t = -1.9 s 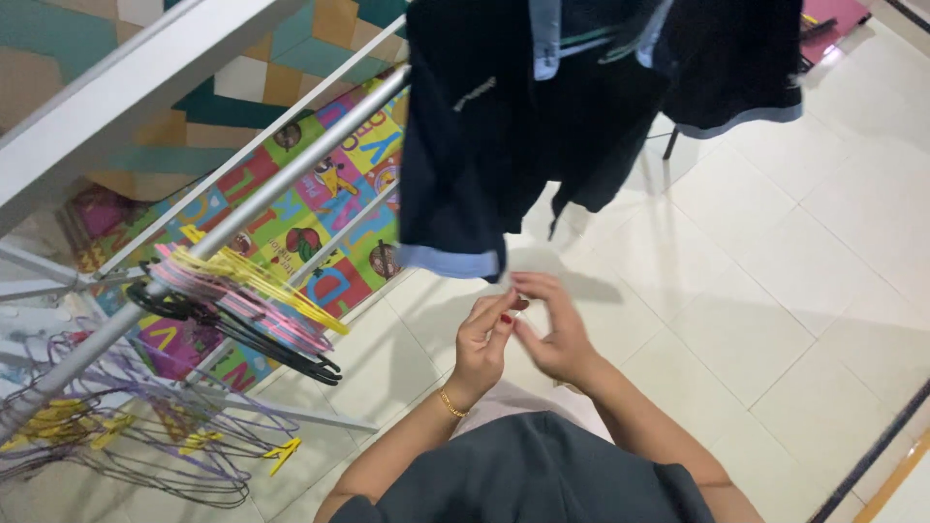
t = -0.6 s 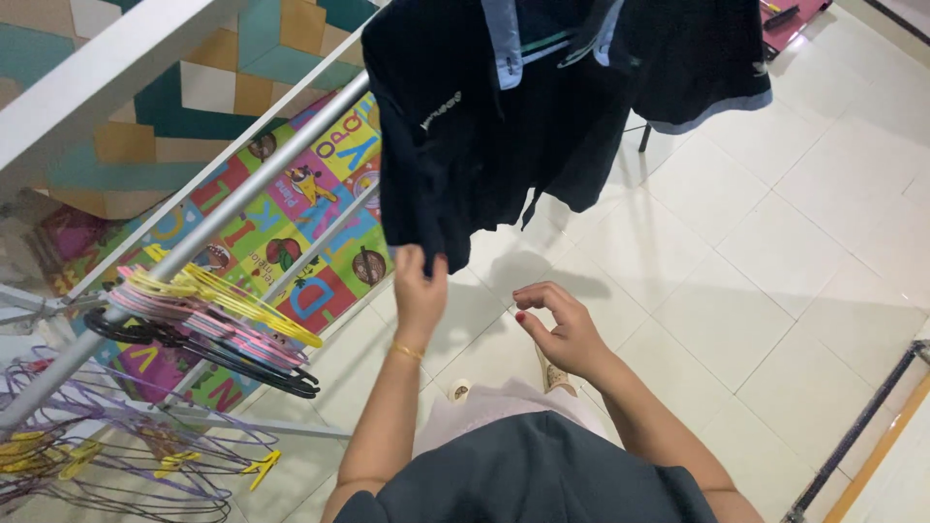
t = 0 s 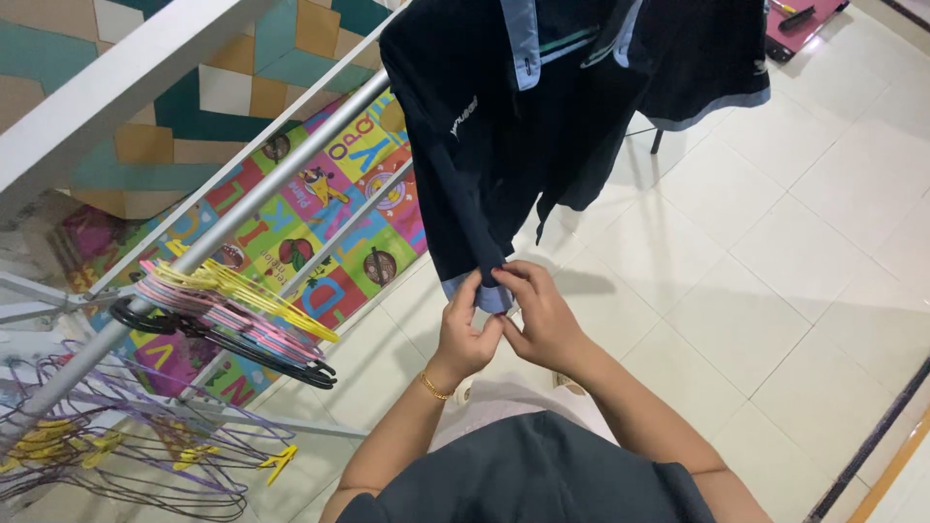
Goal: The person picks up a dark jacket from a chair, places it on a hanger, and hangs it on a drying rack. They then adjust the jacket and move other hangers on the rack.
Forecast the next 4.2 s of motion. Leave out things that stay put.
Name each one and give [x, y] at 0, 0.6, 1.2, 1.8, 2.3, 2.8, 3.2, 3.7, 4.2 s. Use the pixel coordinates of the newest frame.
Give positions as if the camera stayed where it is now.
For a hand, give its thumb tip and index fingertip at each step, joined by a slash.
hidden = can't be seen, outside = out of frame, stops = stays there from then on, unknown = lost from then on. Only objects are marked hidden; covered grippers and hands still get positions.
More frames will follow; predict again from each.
dark navy shirt with light blue trim: [552, 109] [556, 117] [557, 124] [562, 132] [552, 129] [545, 120] [557, 92] [539, 88] [545, 92]
left hand: [499, 312]/[491, 272] [468, 291]/[474, 278] [520, 300]/[525, 292] [421, 97]/[393, 95] [391, 101]/[386, 122] [381, 133]/[372, 113] [366, 155]/[363, 167] [343, 203]/[334, 207] [301, 250]/[288, 246]
right hand: [503, 311]/[495, 272] [540, 289]/[523, 270] [528, 323]/[509, 296] [500, 295]/[485, 296] [496, 299]/[486, 297] [636, 197]/[638, 191] [755, 61]/[773, 44] [757, 22]/[755, 8] outside

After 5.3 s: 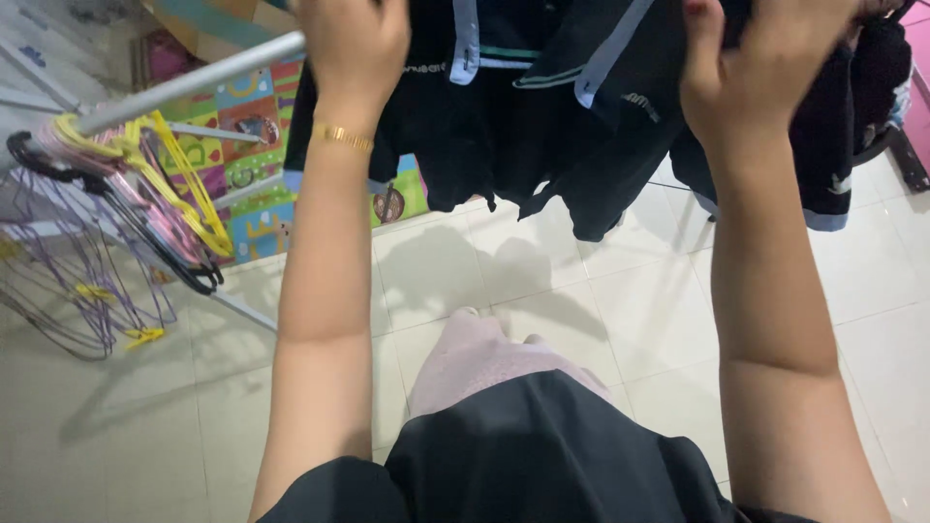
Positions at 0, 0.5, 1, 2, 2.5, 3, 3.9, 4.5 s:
dark navy shirt with light blue trim: [545, 102] [548, 56] [551, 59] [562, 90] [575, 96] [578, 93] [570, 105] [568, 87]
left hand: outside/[369, 12] outside [515, 9]/outside [465, 99]/[476, 89] [507, 119]/[494, 114] [501, 128]/[489, 133] [509, 134]/[503, 144] [508, 131]/[505, 139]
right hand: [714, 14]/outside outside [606, 16]/outside [612, 114]/[605, 111] [553, 137]/[564, 141] [550, 121]/[553, 136] [536, 134]/[532, 147] [531, 132]/[534, 147]

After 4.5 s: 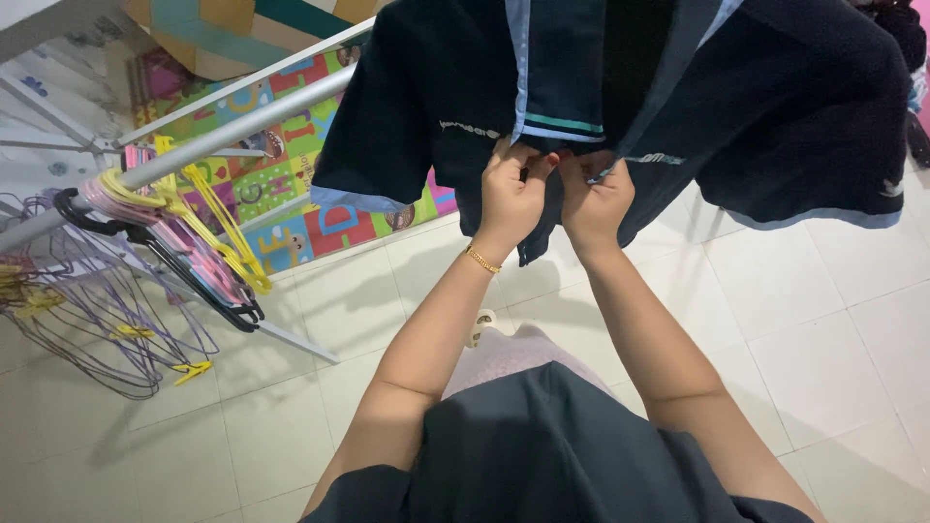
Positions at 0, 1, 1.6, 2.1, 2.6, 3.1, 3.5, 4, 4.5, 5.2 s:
dark navy shirt with light blue trim: [610, 109] [616, 106] [622, 103] [628, 98] [635, 98] [619, 104] [623, 105] [620, 105] stops
left hand: [549, 155]/[546, 162] [553, 152]/[553, 151] [560, 135]/[549, 130] [554, 134]/[547, 132] [561, 134]/[555, 134] [548, 150]/[552, 142] [564, 146]/[564, 145] [562, 144]/[562, 143] [558, 145]/[555, 145] [544, 134]/[547, 140]
right hand: [573, 155]/[575, 169] [570, 150]/[573, 161] [584, 143]/[578, 140] [588, 145]/[581, 142] [596, 140]/[582, 132] [571, 144]/[569, 148] [592, 139]/[587, 140] [583, 130]/[582, 135] [575, 135]/[576, 145] [579, 145]/[580, 147]

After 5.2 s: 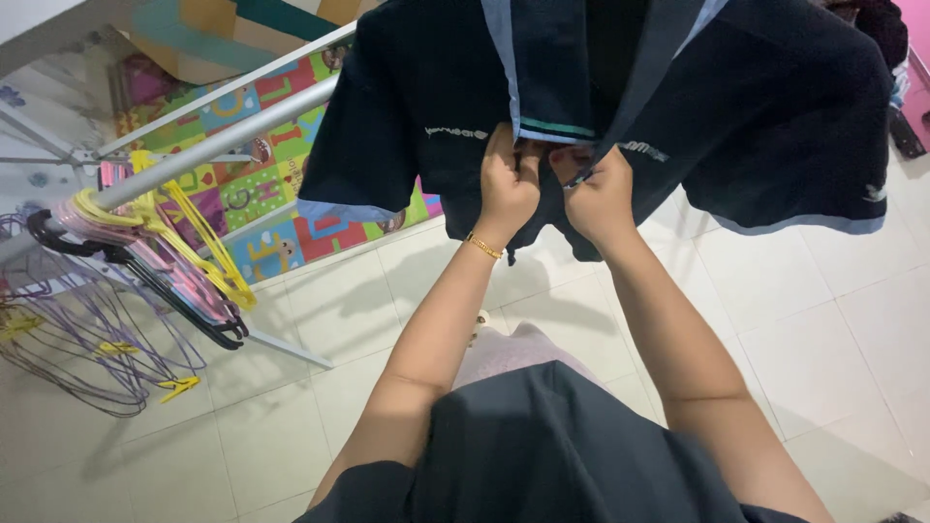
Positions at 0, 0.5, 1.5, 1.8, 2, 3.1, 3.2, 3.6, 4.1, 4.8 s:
left hand: [527, 139]/[530, 145] [531, 145]/[533, 146] [523, 142]/[539, 136] [534, 135]/[541, 156] [529, 133]/[541, 138] [540, 148]/[547, 139] [544, 147]/[549, 136] [543, 143]/[539, 132] [539, 138]/[547, 132] [542, 142]/[544, 144]
right hand: [562, 149]/[564, 152] [521, 190]/[508, 183] [563, 138]/[542, 146] [552, 142]/[539, 154] [551, 147]/[540, 154] [550, 162]/[550, 160] [552, 154]/[550, 162] [563, 136]/[556, 153] [569, 132]/[555, 153] [570, 126]/[554, 143]

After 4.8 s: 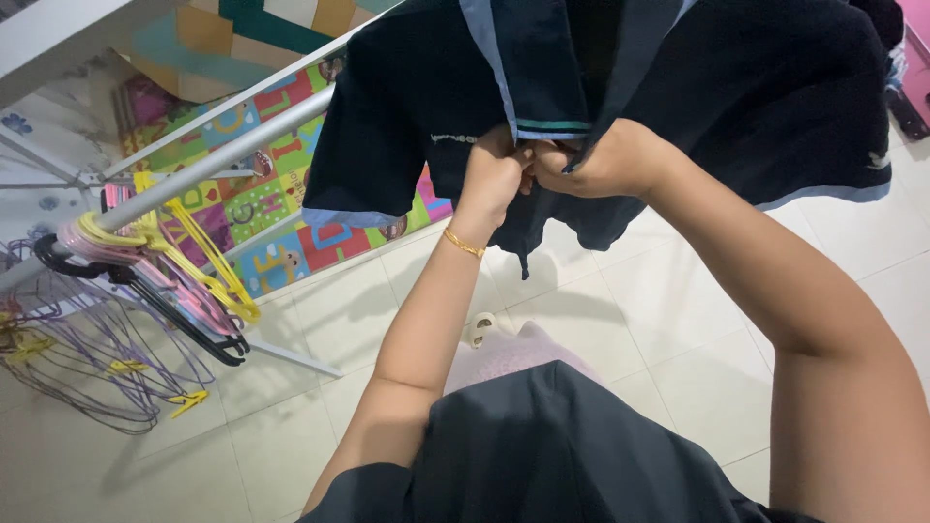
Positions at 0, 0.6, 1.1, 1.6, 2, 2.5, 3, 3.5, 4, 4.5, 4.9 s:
left hand: [534, 144]/[537, 146] [527, 150]/[530, 159] [527, 145]/[517, 159] [534, 150]/[524, 166] [537, 155]/[532, 154] [532, 155]/[533, 150] [536, 159]/[531, 149] [516, 177]/[513, 170] [527, 183]/[523, 189] stops
right hand: [560, 127]/[545, 145] [550, 152]/[544, 162] [549, 147]/[546, 160] [535, 169]/[543, 159] [551, 159]/[562, 165] [535, 167]/[547, 154] [564, 163]/[556, 164] [556, 171]/[554, 179] [550, 181]/[553, 192] stops

